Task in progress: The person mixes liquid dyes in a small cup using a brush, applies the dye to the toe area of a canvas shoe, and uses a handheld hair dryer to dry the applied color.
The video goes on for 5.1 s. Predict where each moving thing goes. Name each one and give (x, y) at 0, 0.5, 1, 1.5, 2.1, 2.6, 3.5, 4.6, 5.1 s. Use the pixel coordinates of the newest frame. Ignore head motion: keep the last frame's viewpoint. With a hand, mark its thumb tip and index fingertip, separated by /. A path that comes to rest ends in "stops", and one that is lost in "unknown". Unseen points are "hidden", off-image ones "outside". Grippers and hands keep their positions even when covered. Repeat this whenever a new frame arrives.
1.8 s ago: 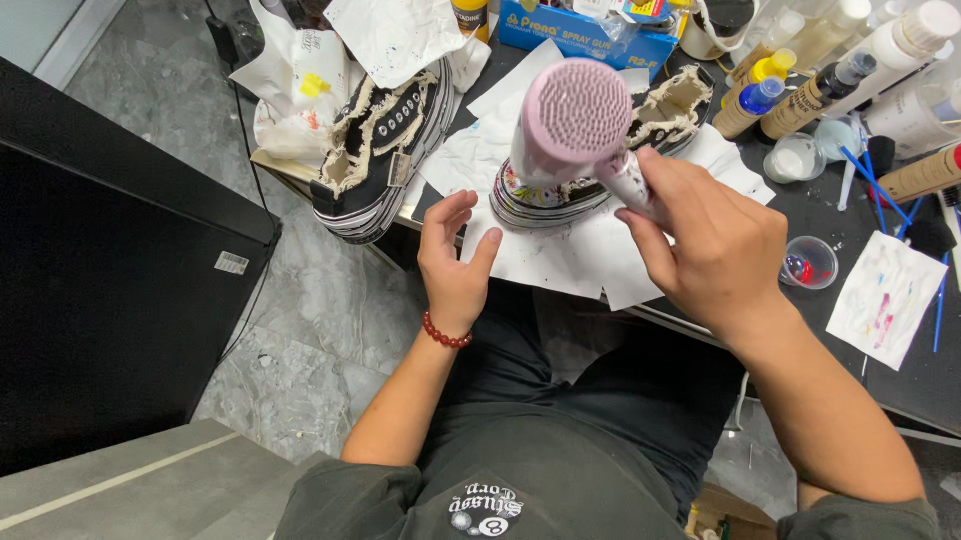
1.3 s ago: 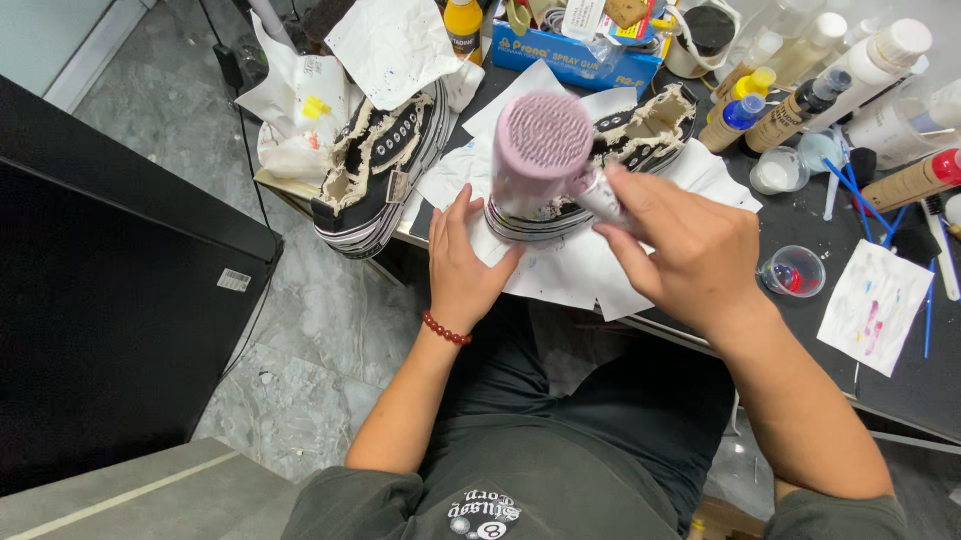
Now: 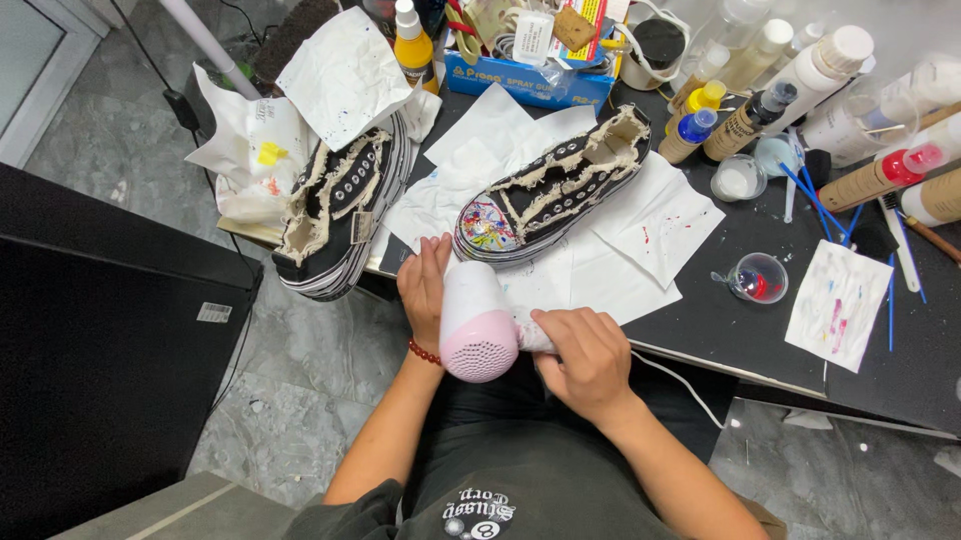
pink and white hair dryer: (479, 322) (517, 238) (638, 237) (643, 217) (618, 236) (650, 248) (630, 244) (644, 268) (615, 225)
left hand: (467, 266)/(423, 235) (483, 294)/(420, 256) (600, 300)/(540, 264) (582, 294)/(530, 259) (552, 309)/(506, 268) (554, 311)/(510, 268) (559, 307)/(513, 266) (549, 310)/(501, 269) (538, 304)/(493, 256)
right hand: (543, 346)/(537, 307) (546, 310)/(561, 248) (695, 301)/(711, 234) (691, 276)/(714, 212) (652, 276)/(672, 226) (680, 284)/(689, 238) (688, 291)/(699, 242) (671, 314)/(697, 272) (650, 283)/(674, 230)

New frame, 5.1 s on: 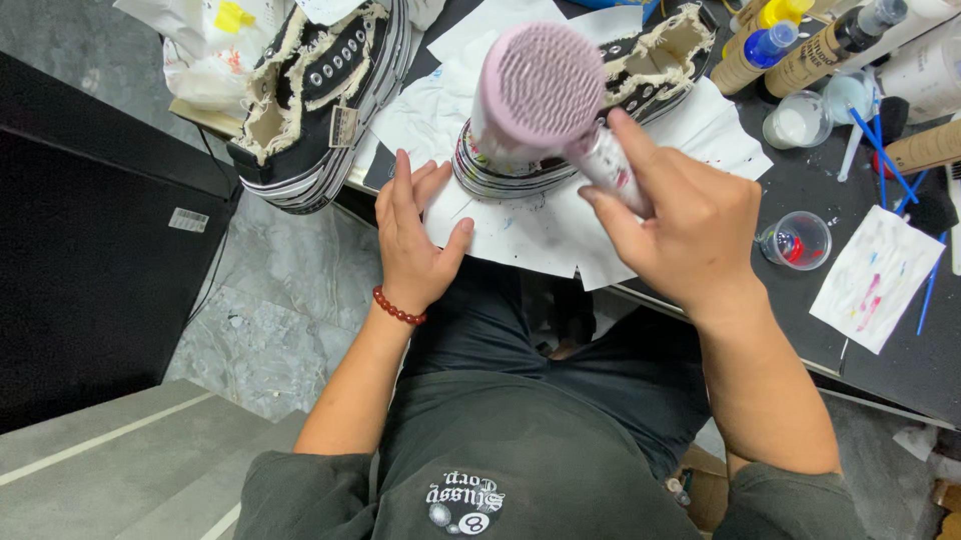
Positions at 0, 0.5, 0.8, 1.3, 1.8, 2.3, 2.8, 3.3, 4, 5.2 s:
pink and white hair dryer: (541, 105) (480, 99) (504, 33) (587, 81) (494, 61) (468, 75) (508, 59) (602, 217) (564, 314) (567, 170)
left hand: (468, 218)/(400, 151) (402, 151)/(410, 135) (393, 114)/(409, 113) (379, 130)/(405, 85) (389, 143)/(427, 100) (393, 147)/(436, 108) (390, 149)/(433, 111) (389, 156)/(429, 114) (382, 166)/(424, 120) (421, 181)/(438, 122)
right hand: (589, 190)/(617, 111) (546, 180)/(556, 99) (555, 144)/(575, 52) (629, 184)/(657, 90) (582, 143)/(583, 54) (570, 136)/(563, 57) (590, 142)/(595, 57) (654, 261)/(670, 213) (602, 327)/(626, 304) (610, 232)/(638, 160)

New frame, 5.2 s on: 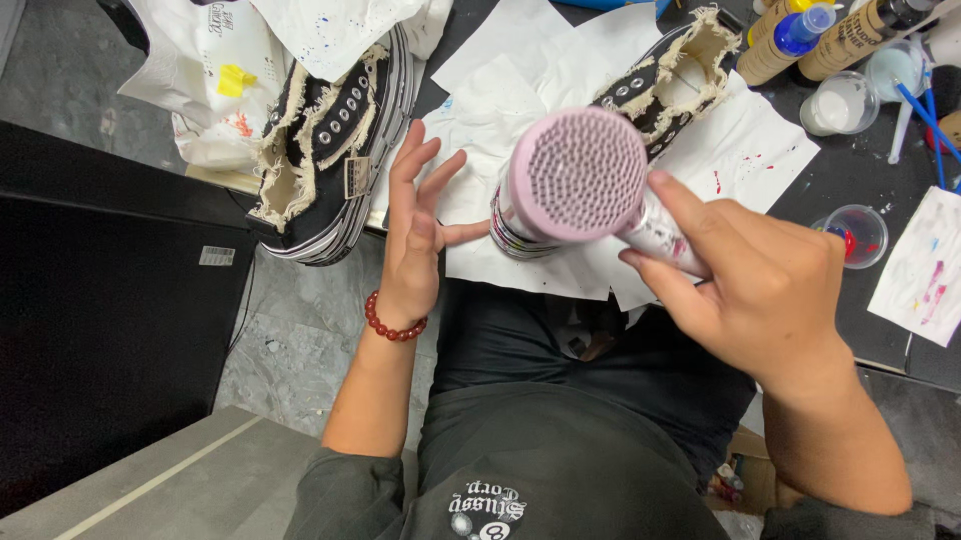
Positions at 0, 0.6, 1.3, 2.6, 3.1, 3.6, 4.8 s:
pink and white hair dryer: (578, 183) (478, 163) (462, 163) (610, 328) (614, 327) (627, 315) (638, 271)
left hand: (422, 212)/(433, 137) (433, 218)/(424, 159) (440, 258)/(403, 159) (415, 266)/(411, 164) (410, 264)/(409, 170) (413, 261)/(414, 169) (403, 242)/(405, 163)
right hand: (631, 245)/(657, 167) (586, 215)/(576, 131) (563, 209)/(553, 132) (647, 319)/(668, 302) (644, 322)/(665, 301) (656, 307)/(683, 288) (659, 294)/(686, 279)

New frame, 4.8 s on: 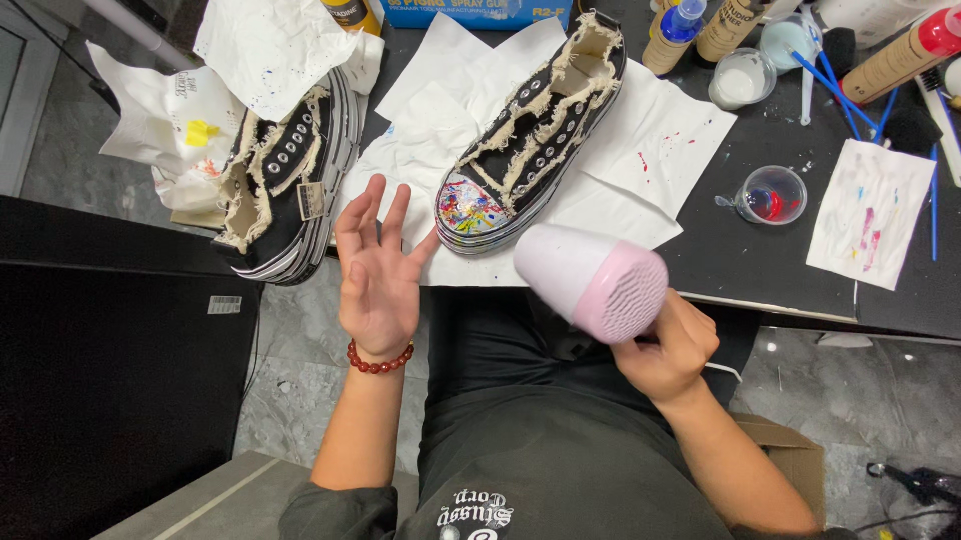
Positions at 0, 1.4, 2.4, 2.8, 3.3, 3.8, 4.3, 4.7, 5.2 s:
pink and white hair dryer: (593, 283) (466, 336) (460, 131) (499, 133) (482, 212) (481, 164) (513, 127) (510, 167) (622, 280)
left hand: (357, 265)/(362, 193) (433, 252)/(433, 259) (411, 213)/(405, 201) (413, 227)/(398, 201) (420, 256)/(395, 213) (426, 278)/(413, 218) (423, 273)/(409, 207) (421, 263)/(418, 203) (438, 274)/(430, 211)
right hand: (614, 305)/(637, 289) (539, 341)/(526, 311) (524, 206)/(521, 134) (550, 217)/(549, 153) (542, 272)/(536, 219) (558, 245)/(554, 173) (577, 219)/(582, 155) (597, 192)/(594, 152) (660, 263)/(682, 263)

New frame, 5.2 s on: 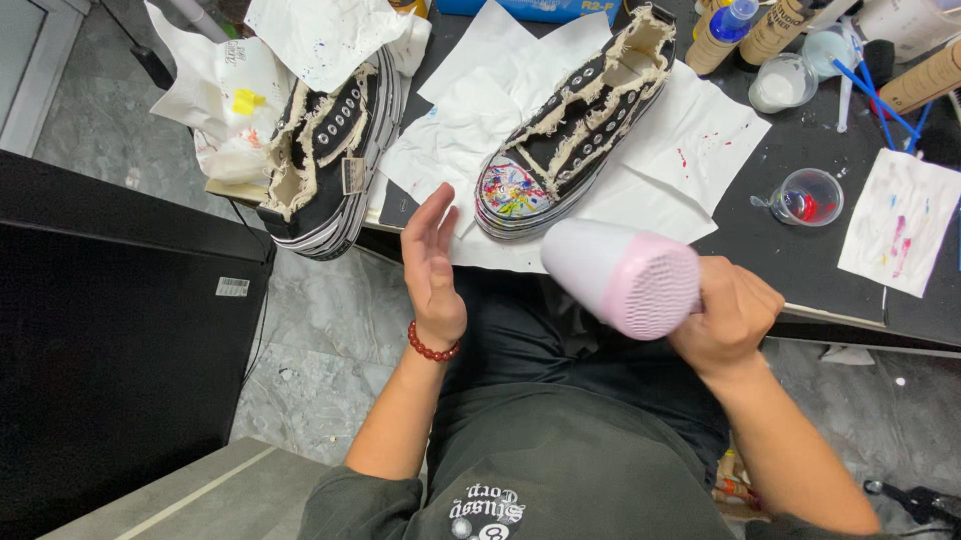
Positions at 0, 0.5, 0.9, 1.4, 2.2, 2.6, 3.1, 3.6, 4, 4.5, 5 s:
pink and white hair dryer: (623, 278) (620, 298) (662, 262) (666, 217) (705, 219) (708, 222) (581, 191) (472, 142) (446, 159) (438, 170) (439, 187)
left hand: (438, 258)/(434, 197) (465, 259)/(450, 199) (457, 256)/(443, 198) (457, 250)/(443, 189) (480, 237)/(449, 189) (492, 248)/(463, 205) (516, 251)/(446, 171) (514, 248)/(436, 172) (513, 248)/(432, 173) (513, 248)/(449, 187) (432, 225)/(400, 172)
right hand: (662, 263)/(685, 263) (646, 288)/(669, 281) (664, 277)/(693, 259) (661, 259)/(695, 253) (684, 268)/(721, 263) (700, 255)/(742, 240) (639, 226)/(658, 187) (582, 157)/(564, 113) (558, 158)/(540, 123) (559, 164)/(533, 135) (556, 160)/(531, 139)

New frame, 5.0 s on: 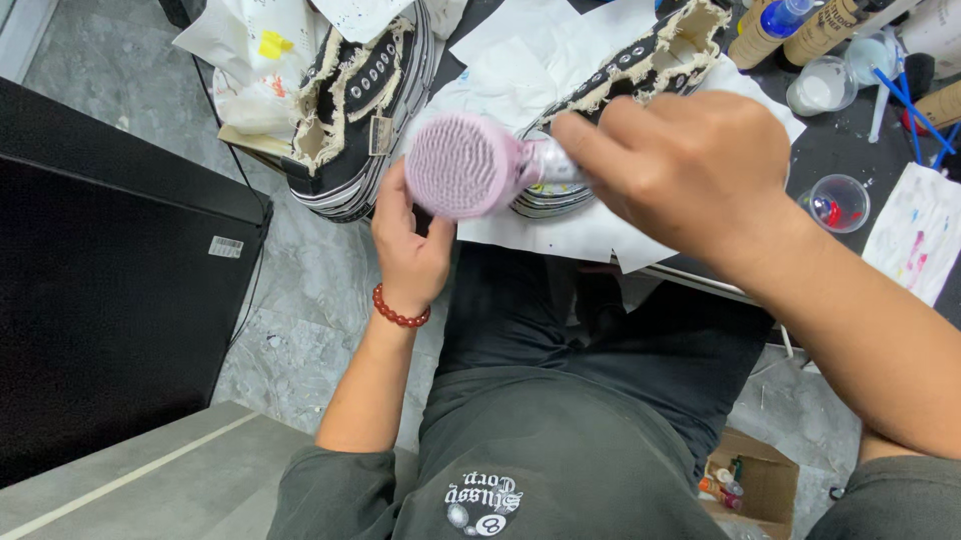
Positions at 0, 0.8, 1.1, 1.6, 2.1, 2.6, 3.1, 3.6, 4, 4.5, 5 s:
pink and white hair dryer: (468, 168) (605, 137) (601, 270) (585, 289) (591, 322) (640, 320) (638, 304) (654, 296) (638, 312) (628, 313) (643, 297)
left hand: (446, 209)/(416, 152) (386, 170)/(420, 122) (393, 172)/(437, 136) (403, 181)/(444, 148) (409, 182)/(450, 149) (404, 181)/(444, 151) (408, 184)/(450, 154) (411, 184)/(452, 154) (410, 184)/(454, 153) (394, 201)/(436, 164) (397, 203)/(437, 166)
right hand: (593, 142)/(570, 119) (656, 163)/(683, 140) (644, 253)/(671, 247) (607, 292)/(639, 270) (607, 311)/(650, 289) (628, 308)/(669, 296) (632, 306)/(674, 291) (638, 310)/(675, 290) (636, 308)/(681, 280) (646, 296)/(675, 276) (651, 288)/(680, 271)

